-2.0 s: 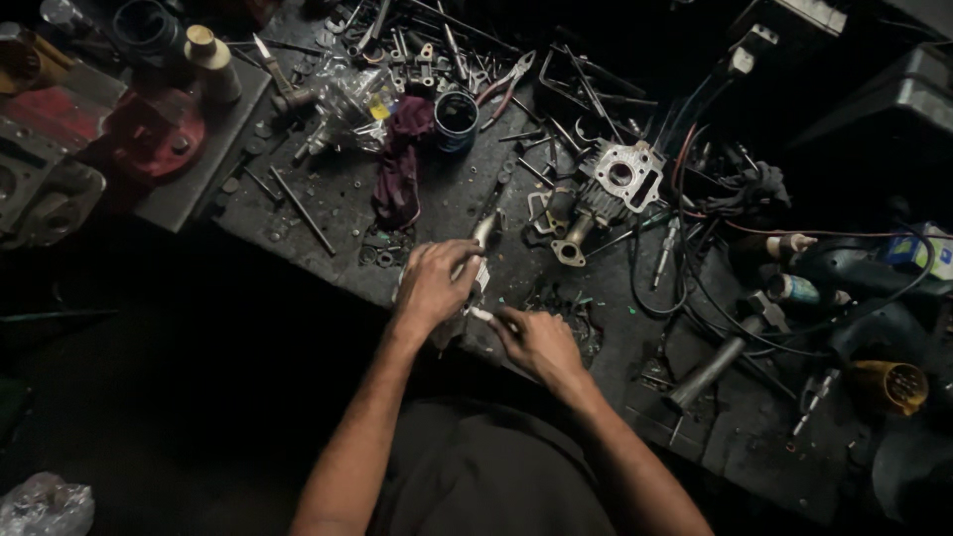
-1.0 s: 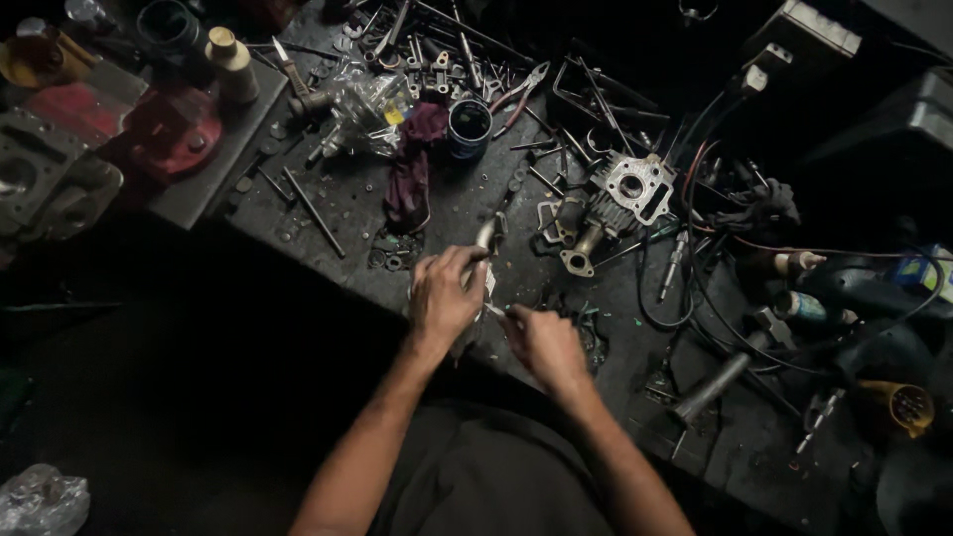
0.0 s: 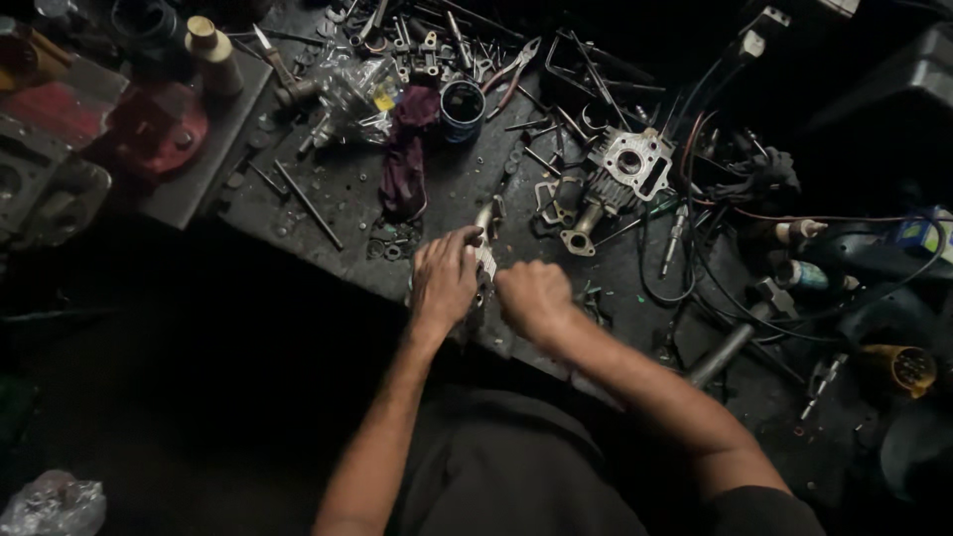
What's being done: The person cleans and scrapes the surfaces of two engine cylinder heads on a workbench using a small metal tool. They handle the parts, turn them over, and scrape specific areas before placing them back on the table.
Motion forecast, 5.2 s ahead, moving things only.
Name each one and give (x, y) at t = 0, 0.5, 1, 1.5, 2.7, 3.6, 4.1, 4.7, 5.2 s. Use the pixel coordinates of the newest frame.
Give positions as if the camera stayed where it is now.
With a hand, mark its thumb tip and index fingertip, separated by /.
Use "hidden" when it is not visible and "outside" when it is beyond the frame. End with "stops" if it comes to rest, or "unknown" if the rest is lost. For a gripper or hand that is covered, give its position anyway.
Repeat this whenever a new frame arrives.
finned cylinder head with curved intake pipe: (466, 280) (463, 284) (466, 284) (465, 288) (463, 285) (465, 287) (468, 289) (455, 277) (507, 266)
small scraping knife with wooden handle: (498, 305) (497, 311) (490, 294) hidden (495, 319) (499, 305) (533, 319) (586, 309) (638, 300)
left hand: (472, 246)/(476, 227) (471, 248)/(482, 241) (471, 255)/(485, 248) (470, 254)/(485, 246) (470, 252)/(484, 246) (469, 249)/(482, 243) (475, 243)/(476, 229) (481, 208)/(474, 191) (406, 303)/(423, 294)
right hand: (511, 297)/(514, 296) (502, 313)/(502, 301) (510, 300)/(513, 297) (525, 310)/(516, 300) (498, 312)/(503, 302) (494, 315)/(497, 303) (529, 325)/(528, 335) (547, 327)/(539, 309) (607, 318)/(599, 297)

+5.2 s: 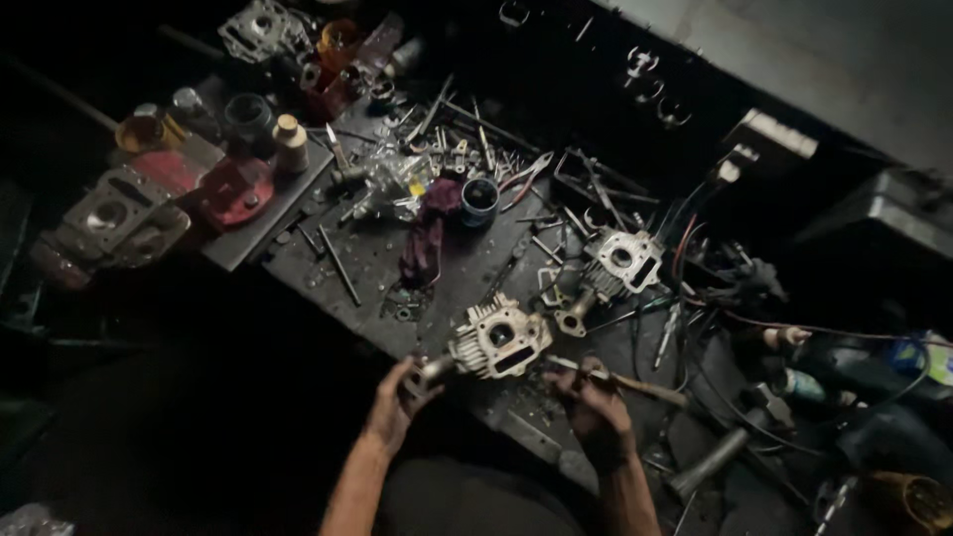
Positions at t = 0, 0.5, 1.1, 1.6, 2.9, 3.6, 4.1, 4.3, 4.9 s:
small scraping knife with wooden handle: (614, 380) (554, 342) (535, 344) (531, 329) (540, 353) (513, 354) (535, 368) (522, 365) (523, 325)
left hand: (403, 360)/(420, 356) (476, 383)/(441, 333) (478, 383)/(450, 342) (478, 384)/(451, 344) (479, 388)/(449, 339) (467, 393)/(449, 350) (462, 391)/(445, 351) (460, 389)/(445, 350) (458, 383)/(447, 343)
right hand: (585, 394)/(579, 373) (517, 337)/(528, 337) (510, 331)/(526, 334) (509, 334)/(517, 333) (516, 333)/(523, 331) (494, 329)/(507, 337) (510, 335)/(514, 351) (502, 339)/(506, 349) (501, 321)/(514, 327)

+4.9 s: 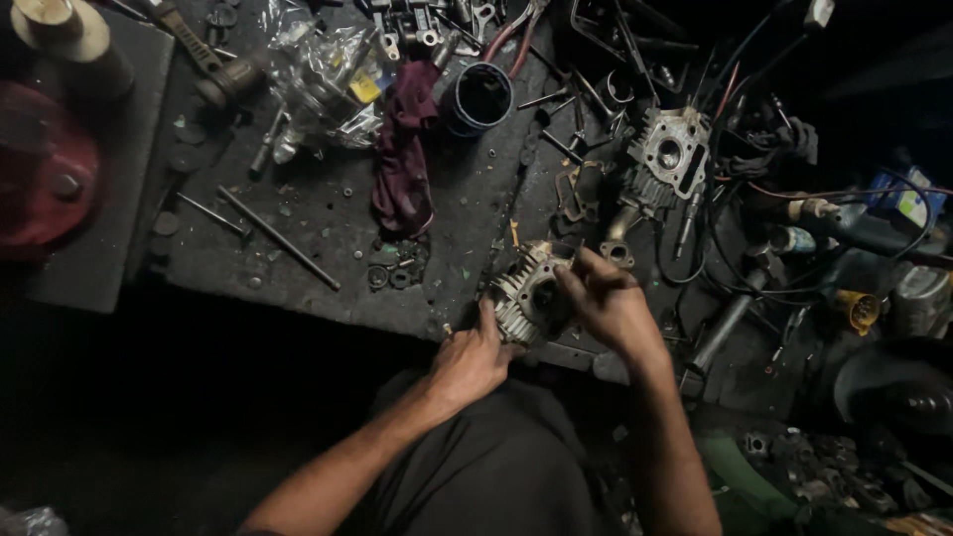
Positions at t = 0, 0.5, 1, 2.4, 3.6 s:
finned cylinder head with curved intake pipe: (536, 292) (548, 290) (537, 299) (449, 271) (453, 265)
small scraping knife with wooden handle: (593, 278) (614, 279) (680, 348) (500, 279) (507, 289)
left hand: (515, 348)/(480, 295) (525, 345)/(488, 288) (526, 353)/(486, 291) (475, 319)/(410, 266) (476, 312)/(413, 262)
right hand: (565, 279)/(576, 277) (580, 300)/(581, 297) (657, 375)/(648, 291) (509, 301)/(496, 263) (516, 295)/(509, 276)

